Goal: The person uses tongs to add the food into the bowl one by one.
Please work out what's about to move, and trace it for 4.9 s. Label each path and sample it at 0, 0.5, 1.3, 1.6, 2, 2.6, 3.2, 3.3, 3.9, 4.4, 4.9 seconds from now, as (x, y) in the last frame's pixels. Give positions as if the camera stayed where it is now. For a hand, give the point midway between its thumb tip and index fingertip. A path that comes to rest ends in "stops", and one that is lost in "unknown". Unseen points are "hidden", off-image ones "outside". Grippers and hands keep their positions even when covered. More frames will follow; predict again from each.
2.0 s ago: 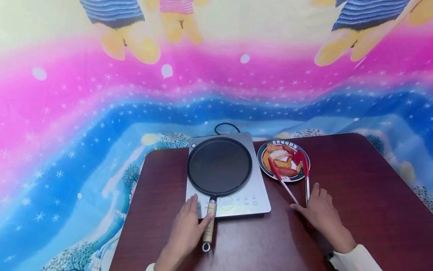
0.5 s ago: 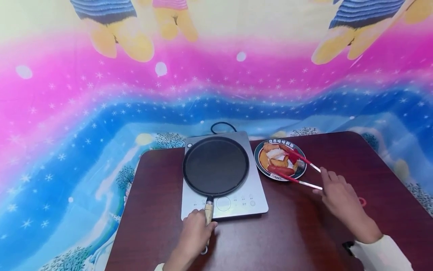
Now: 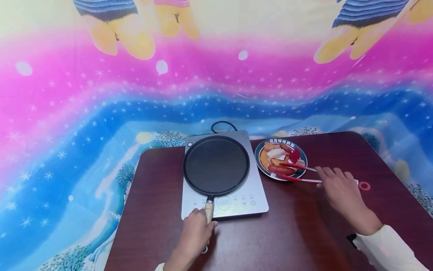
red and steel tongs: (315, 176) (315, 175) (316, 175) (315, 171) (302, 164) (268, 150) (243, 141) (240, 140) (234, 139) (234, 140) (238, 140)
red sausage: (281, 170) (282, 171) (280, 170) (278, 164) (266, 157) (235, 144) (216, 141) (213, 142) stops
right hand: (320, 178) (319, 176) (321, 178) (321, 174) (308, 164) (275, 150) (249, 140) (246, 139) (240, 136) stops

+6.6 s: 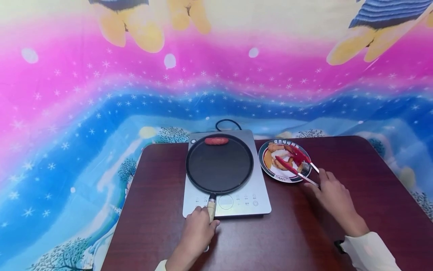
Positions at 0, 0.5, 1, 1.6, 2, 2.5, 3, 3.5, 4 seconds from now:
red and steel tongs: (310, 173) (319, 176) (317, 172) (314, 166) (315, 169) (315, 170) (316, 173) (293, 163) (269, 156)
golden chicken wing: (282, 166) (282, 166) (282, 166) (282, 166) (282, 167) (281, 166) (279, 168) (258, 160) (237, 154)
right hand: (316, 180) (321, 179) (318, 174) (316, 169) (318, 171) (316, 173) (316, 175) (294, 164) (271, 156)

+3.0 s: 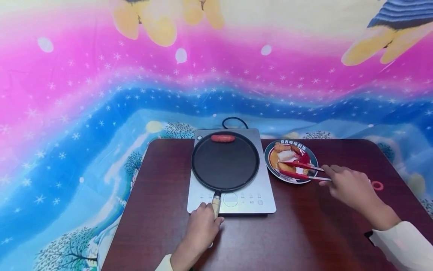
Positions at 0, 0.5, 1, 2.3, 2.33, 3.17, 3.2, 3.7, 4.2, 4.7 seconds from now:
red and steel tongs: (324, 175) (301, 164) (277, 156) (255, 148) (255, 149) (255, 148) (255, 148) (273, 145) (297, 164) (316, 167)
golden chicken wing: (288, 168) (266, 159) (245, 152) (229, 149) stops
right hand: (324, 176) (302, 165) (278, 156) (258, 150) (258, 150) (257, 150) (257, 150) (275, 147) (299, 167) (319, 171)

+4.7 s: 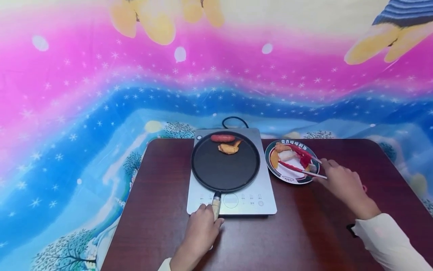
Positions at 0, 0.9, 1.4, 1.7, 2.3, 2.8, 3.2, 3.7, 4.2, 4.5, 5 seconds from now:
red and steel tongs: (318, 168) (323, 161) (323, 161) (323, 158) (319, 154) (321, 154) (321, 154) (309, 151) (289, 150) (277, 148) (257, 145)
white and pink squid piece: (288, 155) (288, 155) (288, 155) (288, 155) (286, 156) (286, 152) (285, 148) (272, 144) (252, 145) (241, 144) (223, 145)
right hand: (320, 171) (325, 163) (325, 163) (324, 161) (321, 157) (323, 157) (322, 156) (311, 153) (289, 152) (276, 150) (257, 148)

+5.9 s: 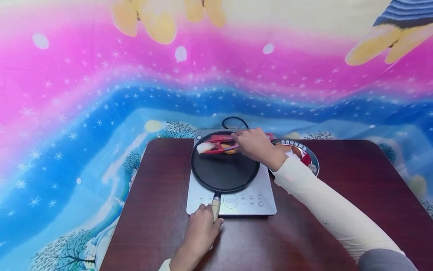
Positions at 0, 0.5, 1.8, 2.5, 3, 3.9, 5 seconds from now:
red and steel tongs: (235, 142) (230, 141) (229, 141) (233, 142) (251, 136) (312, 154) (326, 161)
right hand: (236, 144) (232, 143) (230, 144) (234, 142) (252, 136) (315, 154) (327, 166)

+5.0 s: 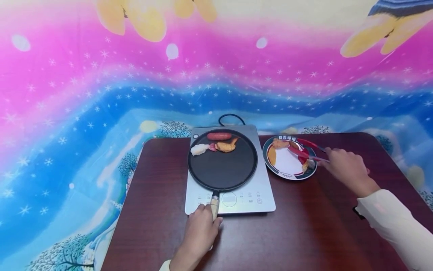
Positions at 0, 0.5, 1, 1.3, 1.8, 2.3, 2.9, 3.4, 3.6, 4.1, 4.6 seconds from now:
red and steel tongs: (323, 156) (322, 155) (322, 156) (324, 154) (324, 151) (309, 147) (283, 152) (271, 153) (271, 153) (273, 153) (275, 152)
reddish-brown meat piece: (295, 146) (295, 146) (296, 147) (297, 145) (296, 141) (279, 138) (251, 146) (244, 149) stops
right hand: (325, 161) (323, 160) (322, 160) (324, 158) (324, 153) (308, 150) (281, 153) (272, 155) stops

